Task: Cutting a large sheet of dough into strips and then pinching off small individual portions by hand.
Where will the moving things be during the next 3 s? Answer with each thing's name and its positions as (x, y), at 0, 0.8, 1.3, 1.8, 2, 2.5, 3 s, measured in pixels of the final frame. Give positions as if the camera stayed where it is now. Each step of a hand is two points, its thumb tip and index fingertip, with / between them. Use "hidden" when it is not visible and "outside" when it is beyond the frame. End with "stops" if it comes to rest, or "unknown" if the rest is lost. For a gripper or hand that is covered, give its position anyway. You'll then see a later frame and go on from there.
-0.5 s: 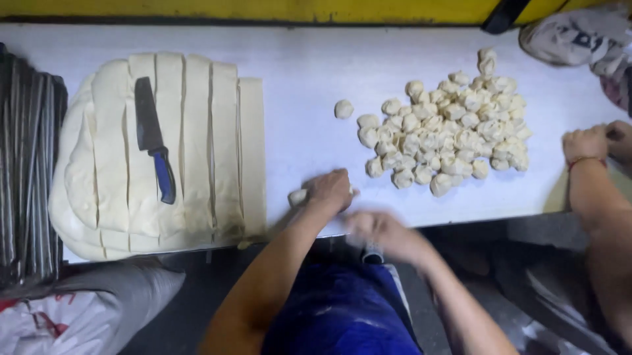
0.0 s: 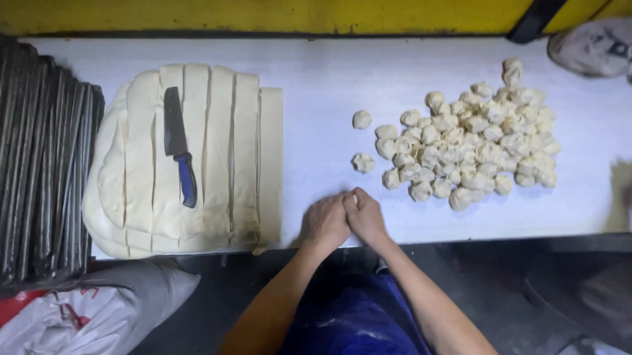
short dough strip: (344, 205) (331, 211) (351, 210) (321, 201) (356, 216) (353, 208) (330, 160)
small dough piece: hidden hidden hidden (364, 197) (375, 182) stops
left hand: (351, 216)/(348, 204) (324, 221)/(323, 204) (361, 218)/(358, 200) (337, 203)/(322, 181) (355, 227)/(358, 198) (351, 221)/(354, 195) (337, 156)/(329, 167)
right hand: (348, 194)/(347, 198) (339, 222)/(341, 204) (360, 195)/(357, 202) (355, 215)/(369, 189) (363, 202)/(355, 202) (358, 197)/(354, 203) (320, 259)/(320, 270)

